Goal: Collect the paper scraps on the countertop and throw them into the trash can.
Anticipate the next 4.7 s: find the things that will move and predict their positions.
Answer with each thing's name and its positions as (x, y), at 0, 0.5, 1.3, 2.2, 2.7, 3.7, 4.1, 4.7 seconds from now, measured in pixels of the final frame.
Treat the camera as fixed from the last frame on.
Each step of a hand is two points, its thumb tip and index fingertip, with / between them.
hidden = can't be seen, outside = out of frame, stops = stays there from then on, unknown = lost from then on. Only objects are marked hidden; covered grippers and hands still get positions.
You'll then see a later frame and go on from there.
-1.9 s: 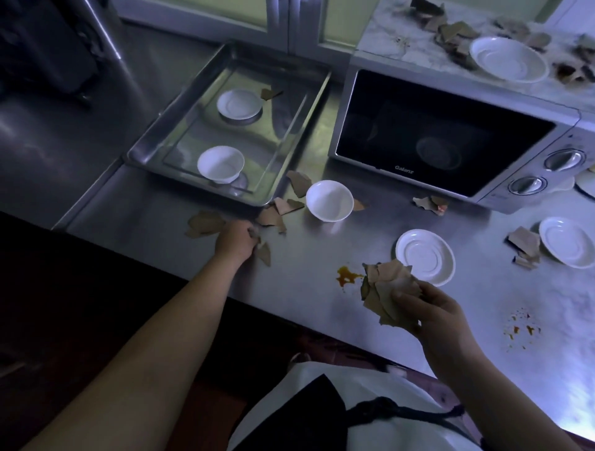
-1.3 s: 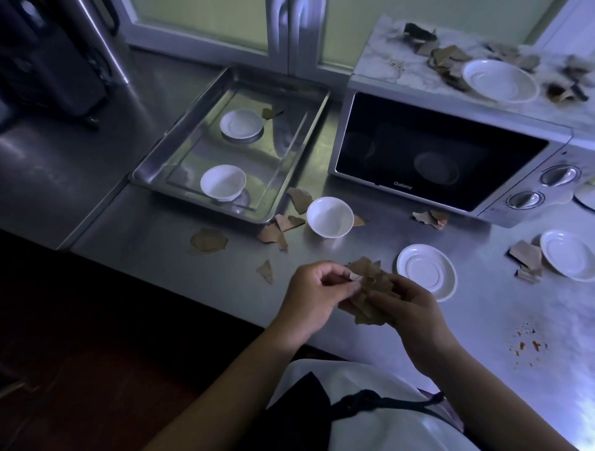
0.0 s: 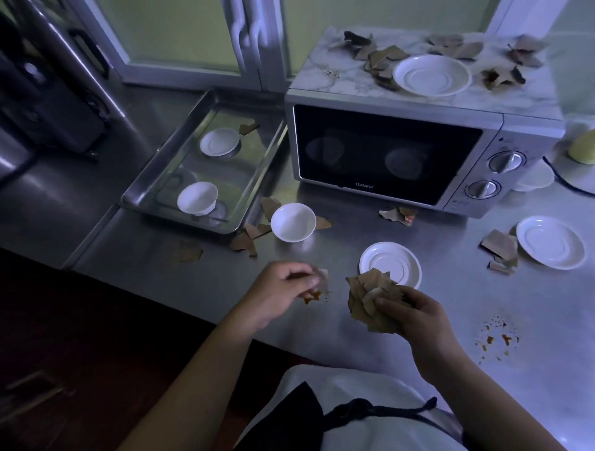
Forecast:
bunch of brown paper scraps: (374, 299) (366, 330) (338, 299) (273, 296) (263, 298) (261, 298) (243, 297) (285, 307)
small triangular paper scrap: (321, 280) (358, 328) hidden hidden hidden hidden hidden hidden
rounded brown paper scrap: (190, 252) (190, 252) hidden (191, 257) (225, 243) (263, 283) hidden hidden
left hand: (313, 282)/(316, 276) (352, 333)/(351, 328) (206, 258)/(209, 253) (184, 267)/(182, 253) (212, 255)/(211, 262) (247, 296)/(259, 271) (232, 294)/(238, 281) (247, 265)/(254, 259)
right hand: (378, 305)/(375, 292) (369, 337)/(367, 326) (337, 301)/(340, 289) (272, 296)/(282, 287) (262, 300)/(269, 288) (267, 303)/(278, 287) (246, 301)/(259, 279) (286, 314)/(290, 300)

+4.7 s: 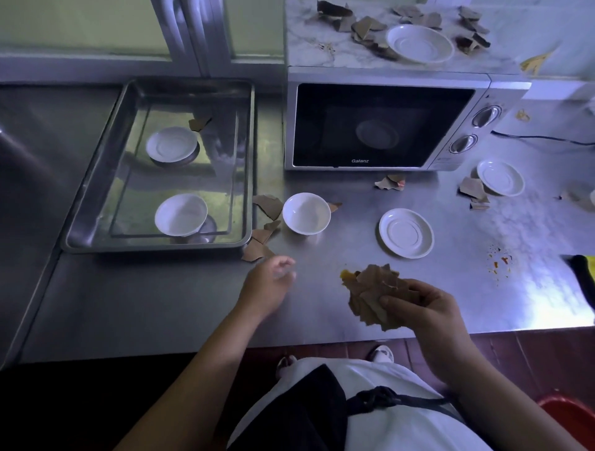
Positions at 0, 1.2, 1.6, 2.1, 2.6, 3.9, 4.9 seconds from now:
bunch of brown paper scraps: (377, 296) (368, 293) (368, 292) (369, 297) (415, 279) (488, 248) (463, 257)
cluster of tan paper scraps: (259, 243) (265, 281) (267, 281) (275, 291) (393, 278) hidden hidden
left hand: (295, 271)/(297, 262) (256, 285)/(263, 273) (260, 283)/(257, 269) (268, 293)/(271, 285) (391, 276)/(403, 265) (492, 244)/(475, 240) (468, 253)/(444, 250)
right hand: (382, 302)/(381, 287) (374, 299)/(373, 287) (373, 299)/(371, 286) (380, 304)/(374, 293) (426, 285)/(417, 271) (487, 206)/(479, 208) (478, 188)/(471, 192)

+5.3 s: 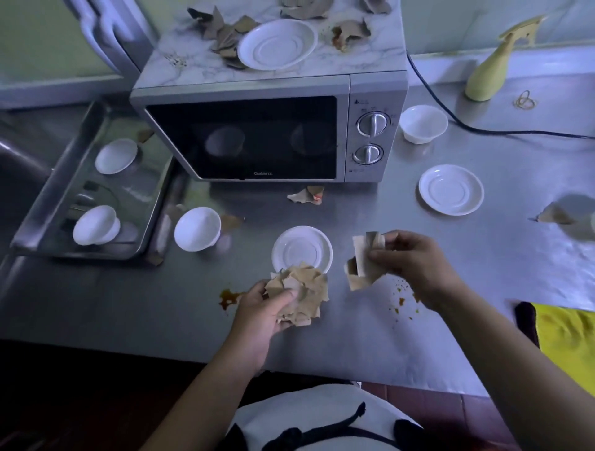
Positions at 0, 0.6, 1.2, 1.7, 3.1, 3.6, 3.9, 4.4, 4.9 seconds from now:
bunch of brown paper scraps: (299, 295) (331, 308) (313, 345) (330, 332) (403, 276) (408, 292) (412, 370) outside outside
squarish brown paper scraps: (365, 259) (336, 297) hidden hidden hidden hidden hidden hidden hidden
pointed brown paper scrap: (554, 215) (554, 215) (554, 215) (554, 215) (541, 225) (477, 321) (428, 396) hidden hidden
left hand: (293, 295)/(292, 287) (334, 308)/(330, 298) (306, 352)/(311, 337) (336, 338)/(338, 322) (413, 273)/(402, 263) (415, 294)/(411, 279) (417, 381)/(417, 358) outside outside
right hand: (372, 258)/(373, 250) (357, 313)/(345, 307) (306, 376)/(304, 354) (321, 383)/(307, 363) (550, 229)/(541, 222) (486, 320)/(494, 314) (434, 400)/(450, 408) outside outside

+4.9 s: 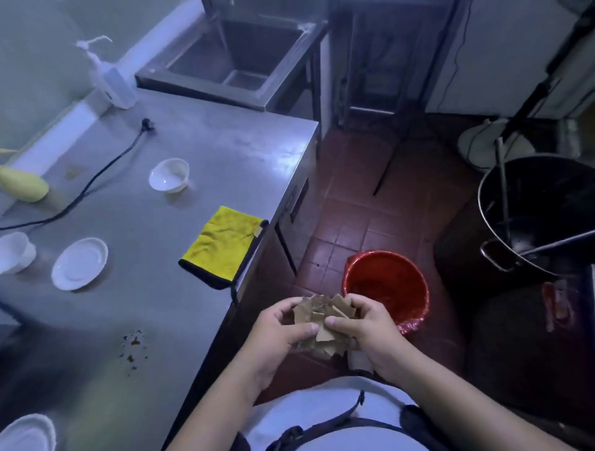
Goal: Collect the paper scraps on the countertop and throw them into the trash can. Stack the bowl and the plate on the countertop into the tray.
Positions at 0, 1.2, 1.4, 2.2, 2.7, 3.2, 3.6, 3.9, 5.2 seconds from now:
bunch of brown paper scraps: (324, 325) (369, 279) (369, 279) hidden hidden hidden hidden hidden hidden
left hand: (318, 330)/(316, 305) (343, 297)/(343, 292) (347, 284)/(347, 278) (264, 342)/(266, 332) outside outside outside outside outside
right hand: (324, 326)/(334, 317) (384, 289)/(385, 292) (387, 279)/(386, 279) (302, 278)/(296, 277) (185, 417)/(178, 425) outside outside outside outside

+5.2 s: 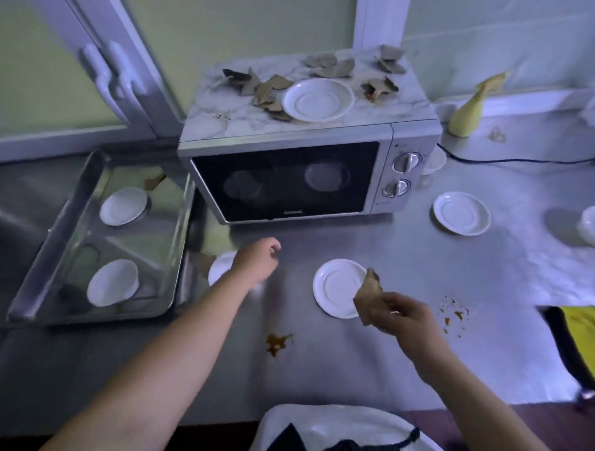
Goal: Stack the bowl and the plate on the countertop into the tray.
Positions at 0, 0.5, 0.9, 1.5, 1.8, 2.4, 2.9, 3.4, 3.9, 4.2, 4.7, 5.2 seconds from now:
stained brown paper scraps: (369, 298) (398, 350) (388, 358) (343, 334) (347, 307) (466, 243) (540, 239) (546, 211) (475, 169) (433, 194) (406, 200) (415, 205)
orange-brown triangular paper scrap: hidden (273, 263) (292, 252) (328, 325) hidden hidden hidden hidden hidden hidden hidden hidden
crumpled sauce-stained paper scrap: (378, 88) (378, 88) (378, 88) (378, 88) (378, 88) (378, 88) (393, 80) (409, 61) (436, 168) (422, 189) hidden hidden
left hand: (272, 258)/(280, 250) (266, 263)/(271, 264) (292, 243)/(291, 244) (327, 319)/(328, 315) (335, 292)/(337, 288) (424, 171)/(435, 167) (395, 84)/(392, 85) (409, 51)/(420, 37) (428, 163)/(445, 144) (421, 186)/(429, 172) (393, 182)/(402, 176) (288, 120)/(269, 95)
right hand: (374, 318)/(367, 311) (398, 370)/(398, 360) (387, 378)/(391, 366) (344, 354)/(345, 349) (349, 326)/(354, 309) (472, 254)/(470, 242) (551, 249)/(544, 236) (564, 216)/(547, 212) (501, 165)/(510, 165) (445, 186)/(453, 188) (418, 197)/(427, 185) (424, 208)/(428, 186)

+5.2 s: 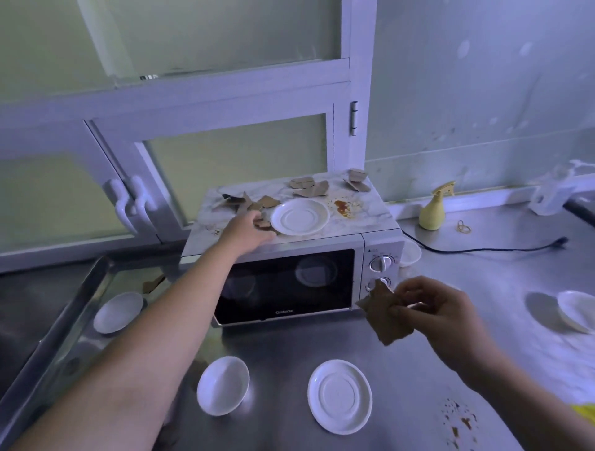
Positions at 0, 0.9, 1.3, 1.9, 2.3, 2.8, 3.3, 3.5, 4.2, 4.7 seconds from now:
stained brown paper scraps: (386, 312) (340, 345) (335, 355) outside outside outside outside outside (227, 444) outside
folded brown paper scraps: (260, 206) (267, 228) (256, 243) (246, 450) outside hidden hidden hidden hidden hidden
broad brown paper scrap: (196, 372) (196, 372) (196, 372) (196, 372) (196, 372) (196, 372) (198, 370) (192, 375) (215, 429) hidden
left hand: (276, 235)/(260, 214) (265, 249)/(268, 243) (242, 252)/(254, 250) outside/(245, 440) outside (190, 372)/(212, 354) (187, 368)/(197, 369) (186, 360)/(196, 360) (203, 449)/(203, 443) outside/(193, 422)
right hand: (394, 316)/(391, 299) (350, 346)/(347, 333) (345, 360)/(343, 343) (261, 450)/(259, 450) outside outside outside outside (228, 446)/(226, 436) outside/(271, 438)

